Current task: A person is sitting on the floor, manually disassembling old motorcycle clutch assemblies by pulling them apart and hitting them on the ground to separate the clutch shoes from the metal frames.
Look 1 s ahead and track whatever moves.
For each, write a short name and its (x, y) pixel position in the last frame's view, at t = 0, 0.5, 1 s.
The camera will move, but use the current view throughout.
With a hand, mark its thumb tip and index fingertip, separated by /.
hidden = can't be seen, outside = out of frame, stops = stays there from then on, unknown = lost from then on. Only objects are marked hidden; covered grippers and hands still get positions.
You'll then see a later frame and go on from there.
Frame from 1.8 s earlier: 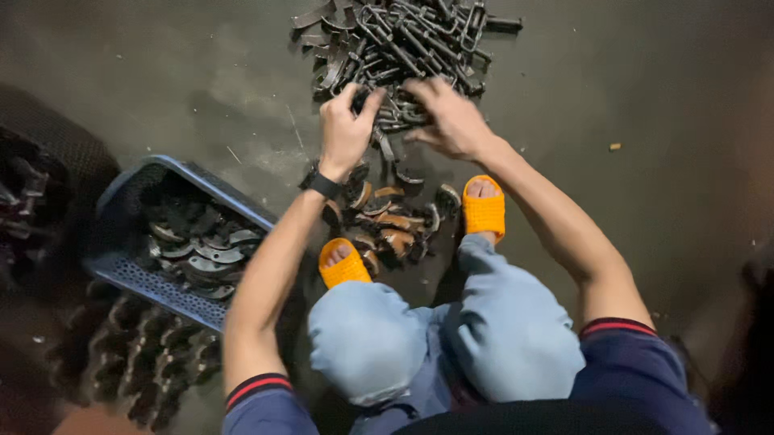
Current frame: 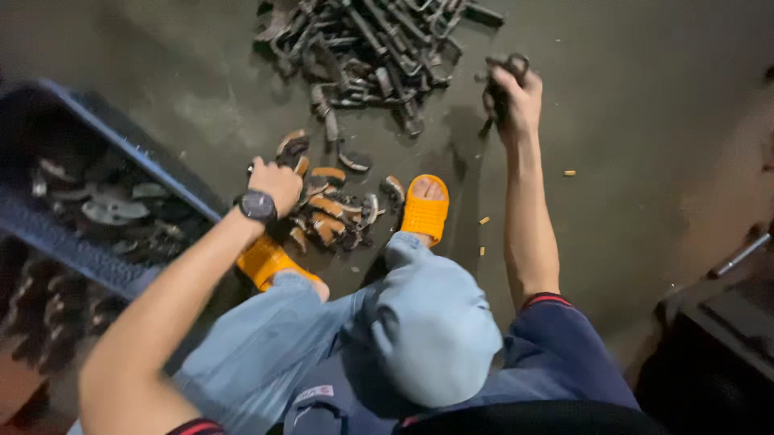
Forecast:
bunch of dark metal clutch frames: (503, 85) (489, 66) (473, 45)
curved clutch shoe: (291, 150) (298, 146) (308, 141)
left hand: (297, 197)/(290, 198) (341, 77)/(335, 69) (451, 0)/(447, 15)
right hand: (496, 70)/(491, 66) outside (460, 51)/(468, 41)

